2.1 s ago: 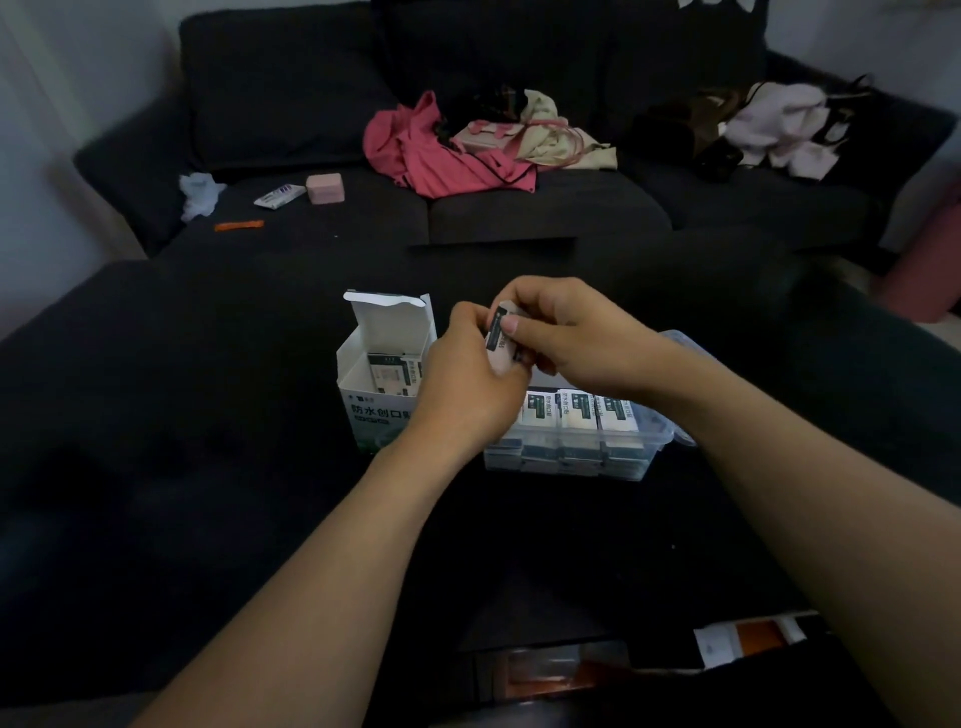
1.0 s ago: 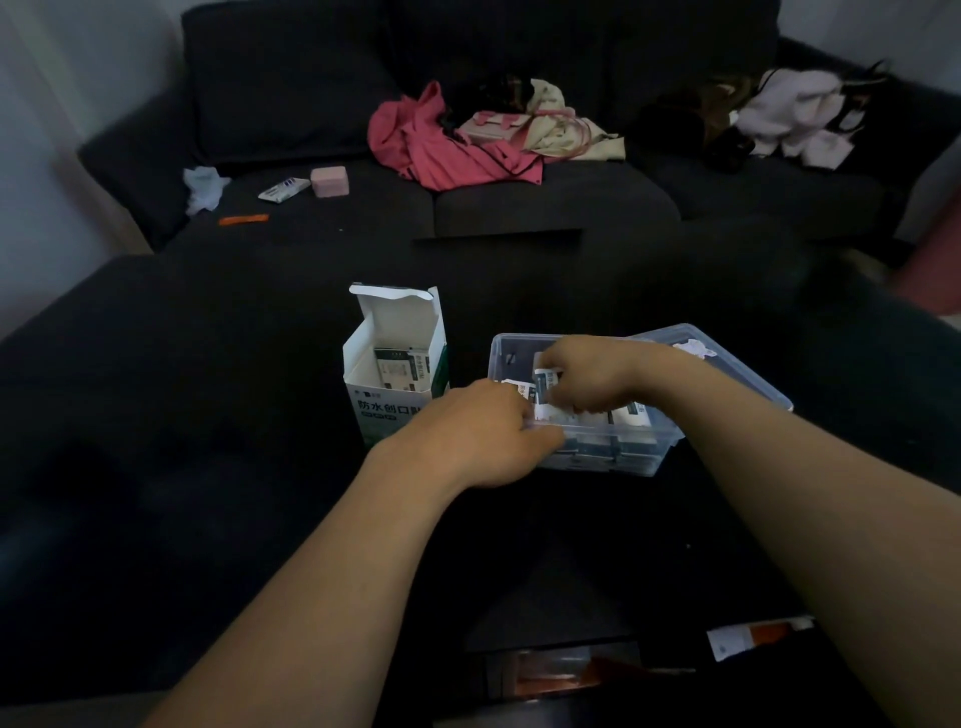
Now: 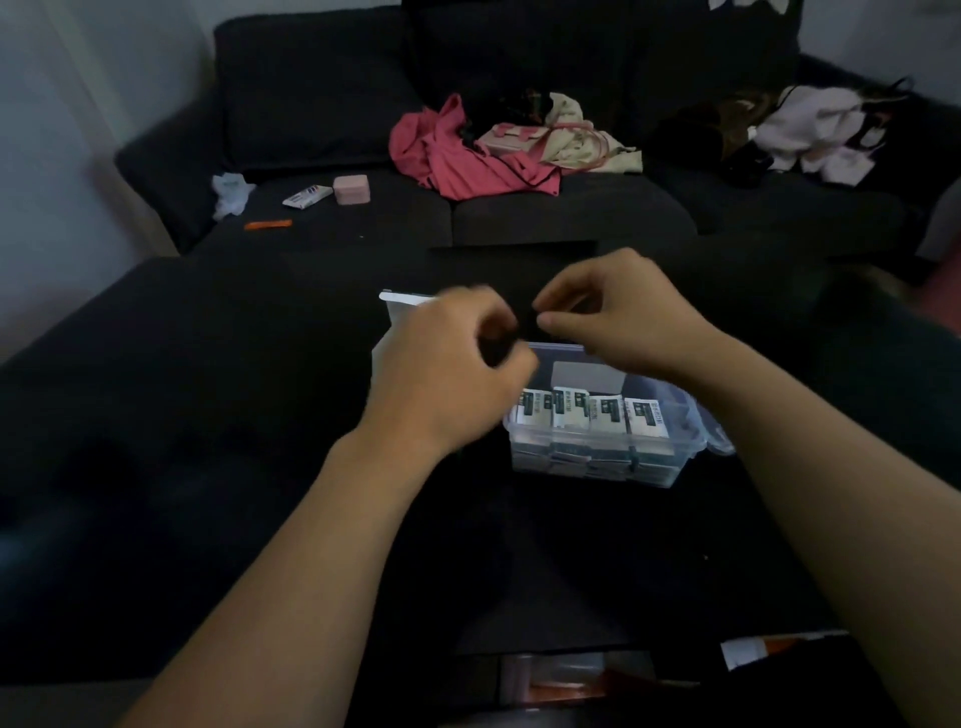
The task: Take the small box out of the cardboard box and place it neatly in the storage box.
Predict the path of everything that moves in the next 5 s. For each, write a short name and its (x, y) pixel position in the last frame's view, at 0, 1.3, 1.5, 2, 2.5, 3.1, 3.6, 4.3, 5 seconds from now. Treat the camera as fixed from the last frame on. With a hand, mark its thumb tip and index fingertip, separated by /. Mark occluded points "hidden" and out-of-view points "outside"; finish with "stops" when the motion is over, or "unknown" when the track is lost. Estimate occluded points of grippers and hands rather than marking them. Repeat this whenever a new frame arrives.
white and green cardboard box: (393, 330) (417, 385) (423, 391) (408, 389) (390, 373) stops
small white and green bandage pack: hidden hidden hidden (407, 359) (451, 339) (516, 354) (530, 372) (552, 353) (532, 402)
left hand: (530, 341)/(518, 326) (392, 359)/(386, 389) (398, 365)/(394, 391) (367, 368)/(368, 395) (354, 266)/(398, 310) (498, 309)/(545, 356) (513, 329)/(563, 365) (515, 310)/(518, 341) (555, 437)/(538, 377)
right hand: (540, 316)/(532, 305) (437, 365)/(428, 365) (435, 369)/(430, 368) (421, 319)/(406, 322) (485, 320)/(485, 324) (531, 332)/(522, 304) (540, 346)/(525, 318) (566, 333)/(553, 339) (533, 396)/(524, 391)

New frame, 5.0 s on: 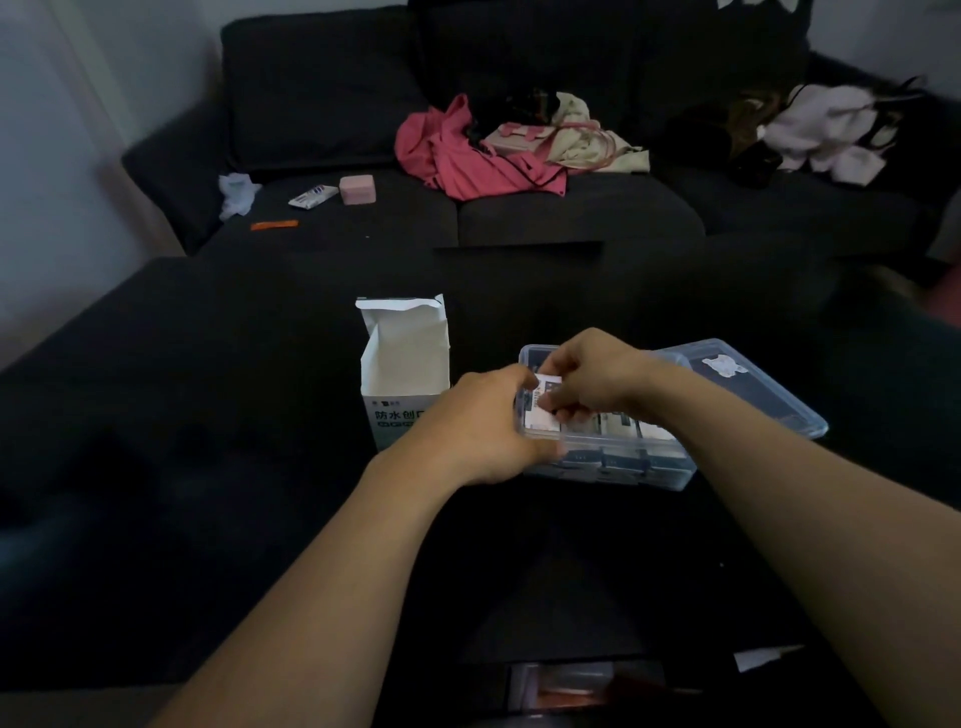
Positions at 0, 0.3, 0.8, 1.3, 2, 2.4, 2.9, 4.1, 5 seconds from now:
white and green cardboard box: (405, 381) (405, 381) (405, 381) (410, 386) (438, 373) (426, 362) (433, 372) (412, 380) (412, 380)
small white and green bandage pack: hidden hidden hidden hidden hidden hidden (544, 367) (643, 398) (624, 409)
left hand: (568, 442)/(550, 380) (568, 452)/(550, 384) (561, 379)/(528, 344) (373, 376)/(395, 376) (401, 345)/(422, 339) (376, 344)/(385, 370) (465, 295)/(440, 300) (612, 484)/(593, 427) (608, 474)/(594, 420)
right hand: (544, 399)/(535, 394) (540, 409)/(530, 377) (536, 319)/(534, 316) (447, 442)/(389, 376) (430, 434)/(418, 411) (426, 421)/(414, 414) (555, 300)/(584, 379) (634, 368)/(631, 372) (634, 408)/(635, 386)

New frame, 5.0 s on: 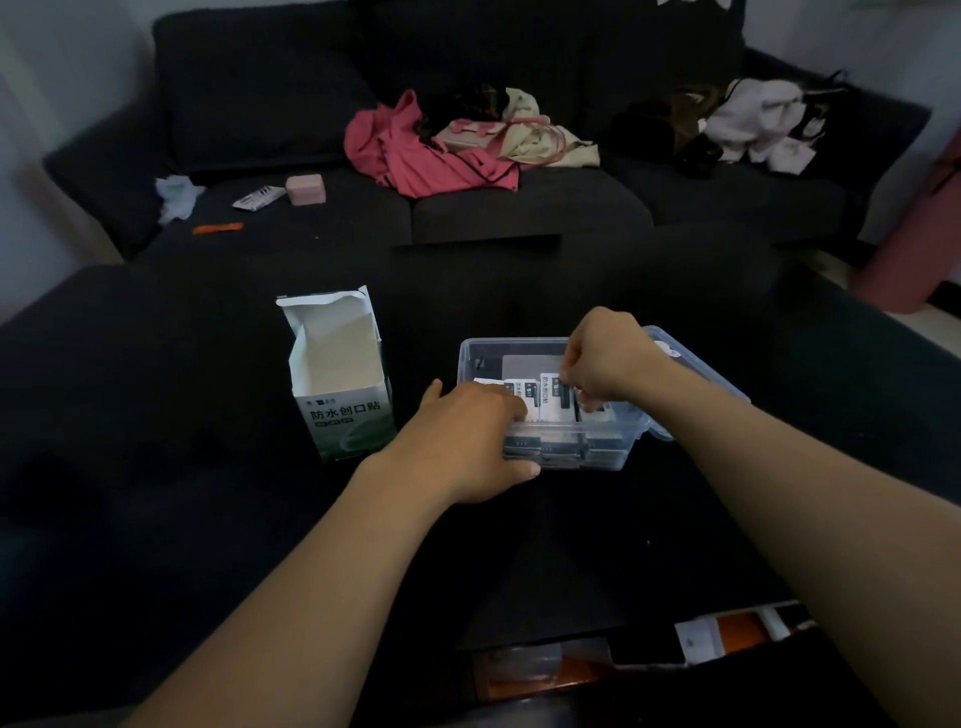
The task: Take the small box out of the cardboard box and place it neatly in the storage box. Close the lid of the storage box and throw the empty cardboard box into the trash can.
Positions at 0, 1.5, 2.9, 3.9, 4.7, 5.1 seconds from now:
white and green cardboard box: (342, 383) (342, 383) (342, 383) (342, 383) (340, 384) (89, 433)
clear plastic lid with sticker: (688, 375) (540, 318) (556, 379) (544, 377) stops
left hand: (540, 463)/(529, 411) (423, 304)/(463, 348) (477, 363)/(461, 391) (458, 367)/(455, 395) (304, 396)/(257, 353) (102, 510)/(32, 402)
right hand: (570, 397)/(571, 375) (597, 401)/(587, 328) (601, 361)/(624, 383) (620, 361)/(623, 361) (359, 428)/(357, 397) (132, 493)/(125, 491)

